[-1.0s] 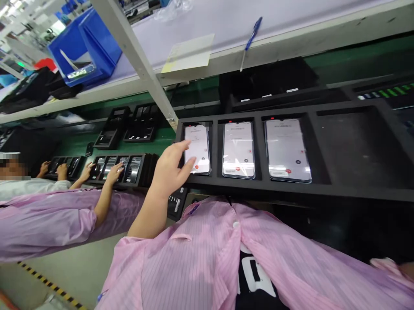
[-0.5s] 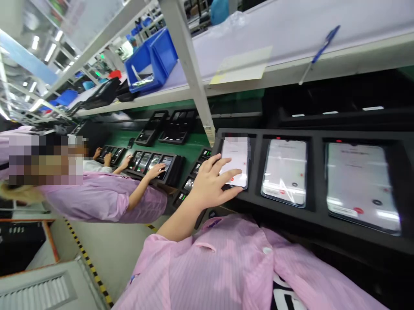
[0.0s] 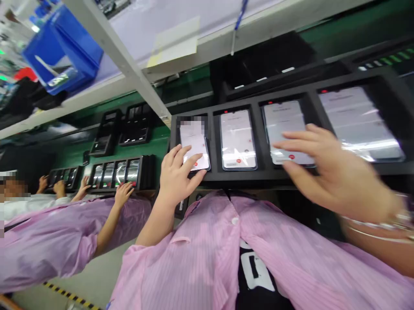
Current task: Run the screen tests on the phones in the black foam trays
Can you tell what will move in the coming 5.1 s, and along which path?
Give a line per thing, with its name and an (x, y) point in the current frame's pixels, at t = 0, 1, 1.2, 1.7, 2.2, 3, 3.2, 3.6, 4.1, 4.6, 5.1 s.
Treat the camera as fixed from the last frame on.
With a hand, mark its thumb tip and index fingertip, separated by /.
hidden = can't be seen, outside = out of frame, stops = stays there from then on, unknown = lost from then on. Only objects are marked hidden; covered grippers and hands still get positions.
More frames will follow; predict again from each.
left hand: (204, 169)/(201, 155) (199, 165)/(195, 144) (199, 165)/(195, 144) (197, 163)/(193, 148) (199, 168)/(196, 164) (196, 167)/(196, 155) (195, 165)/(195, 154) (195, 165)/(195, 155) (191, 166)/(188, 163) (191, 166)/(187, 154) (189, 165)/(186, 153)
right hand: (284, 162)/(278, 145) outside (402, 144)/(399, 128) outside (294, 180)/(301, 150) (277, 180)/(293, 150) (310, 175)/(354, 135) (336, 178)/(378, 135) (231, 197)/(228, 168) (278, 183)/(286, 158) (365, 165)/(398, 143)

